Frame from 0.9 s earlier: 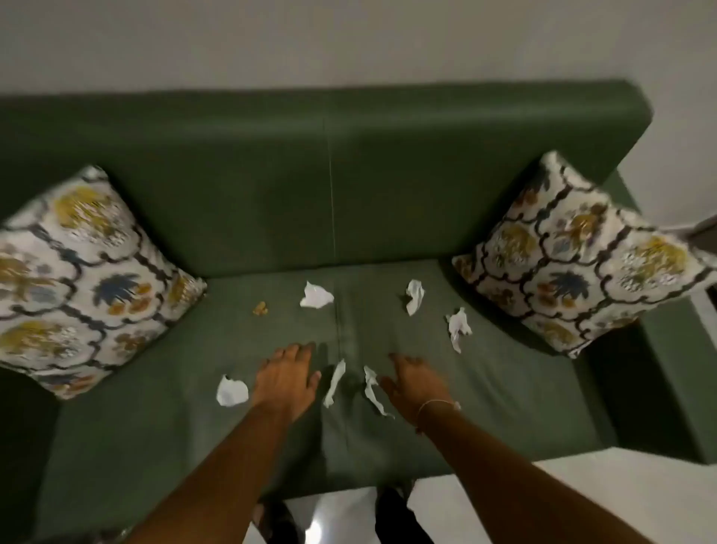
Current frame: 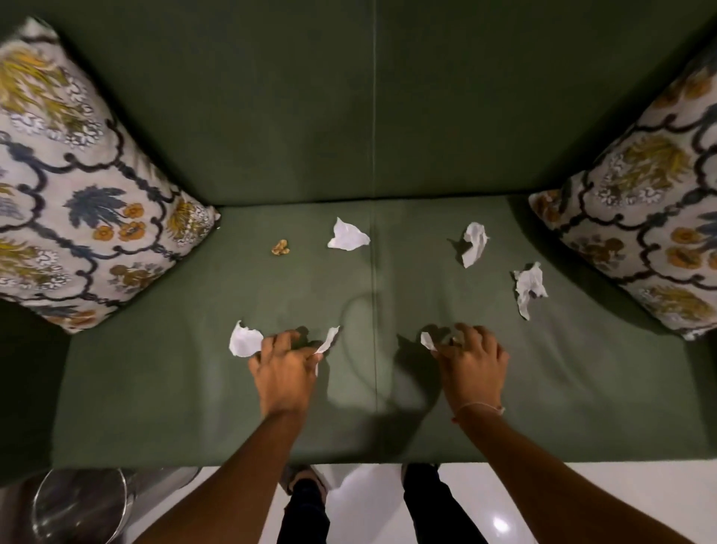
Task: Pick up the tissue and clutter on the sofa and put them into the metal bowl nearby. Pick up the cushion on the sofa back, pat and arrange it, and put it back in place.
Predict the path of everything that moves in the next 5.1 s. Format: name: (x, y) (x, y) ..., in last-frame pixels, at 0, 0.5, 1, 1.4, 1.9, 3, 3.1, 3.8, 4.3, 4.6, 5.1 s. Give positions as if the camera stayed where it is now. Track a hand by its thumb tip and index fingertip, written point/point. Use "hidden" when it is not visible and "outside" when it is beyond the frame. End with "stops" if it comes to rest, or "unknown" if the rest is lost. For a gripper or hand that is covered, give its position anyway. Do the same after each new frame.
rounded white tissue piece: (244, 341) (239, 337) (10, 513) (31, 540) hidden hidden hidden hidden hidden hidden hidden
thin white tissue strip: (326, 342) (262, 340) (66, 501) (50, 519) hidden hidden hidden hidden hidden hidden hidden
thin white tissue strip: (428, 342) (410, 355) (105, 463) (85, 518) hidden hidden hidden hidden hidden hidden hidden
triangular white tissue piece: (347, 236) (347, 236) (347, 236) (347, 236) (347, 236) (347, 236) (358, 238) (307, 240) (289, 270) (210, 345) (65, 508)
curled white tissue: (474, 243) (474, 243) (474, 243) (474, 243) (474, 243) (474, 243) (474, 243) (472, 232) (425, 261) (275, 327) (62, 494)
ragged crumpled white tissue: (529, 287) (529, 287) (529, 287) (529, 287) (529, 287) (529, 287) (530, 276) (466, 254) (428, 281) (283, 348) (66, 519)
left hand: (317, 360)/(315, 354) (252, 352)/(255, 344) (60, 515)/(65, 517) (48, 527)/(55, 528) outside/(29, 543) (361, 254)/(366, 235) (356, 251)/(362, 227) (301, 249)/(299, 243) (281, 276)/(281, 269) (194, 358)/(194, 348) (38, 524)/(49, 525)
right hand: (439, 365)/(440, 354) (413, 375)/(411, 363) (102, 472)/(102, 485) (74, 510)/(92, 499) (71, 507)/(71, 497) (502, 305)/(513, 268) (507, 305)/(517, 273) (467, 249)/(487, 212) (423, 268)/(426, 268) (273, 341)/(278, 337) (71, 507)/(56, 521)

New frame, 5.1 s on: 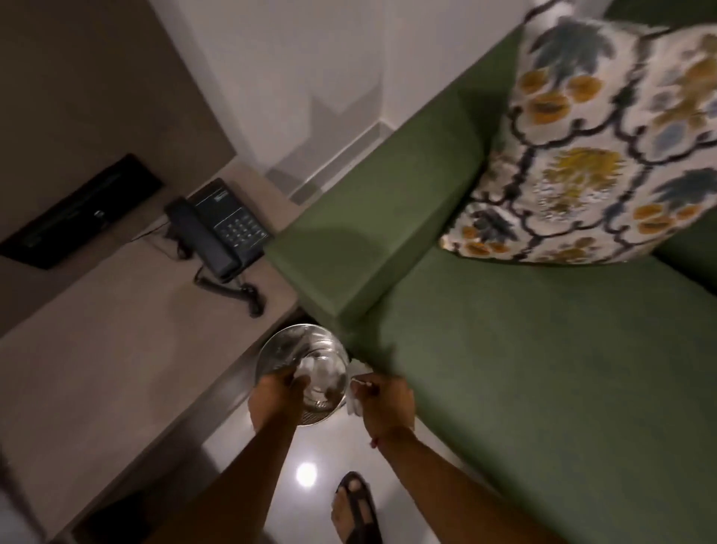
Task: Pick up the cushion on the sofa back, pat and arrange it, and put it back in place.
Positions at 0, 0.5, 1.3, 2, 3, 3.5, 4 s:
curled white tissue: (358, 372) (312, 377) hidden hidden hidden hidden hidden
ragged crumpled white tissue: (355, 399) (311, 385) hidden hidden hidden hidden hidden
floral patterned cushion: (599, 146) (599, 146) (611, 158) (659, 191) (619, 223) stops
left hand: (308, 373)/(303, 377) (254, 386)/(263, 377) (520, 250)/(486, 224) (624, 223)/(619, 190) outside outside outside
right hand: (361, 392)/(348, 393) (321, 390)/(319, 374) (643, 249)/(656, 230) outside outside outside outside

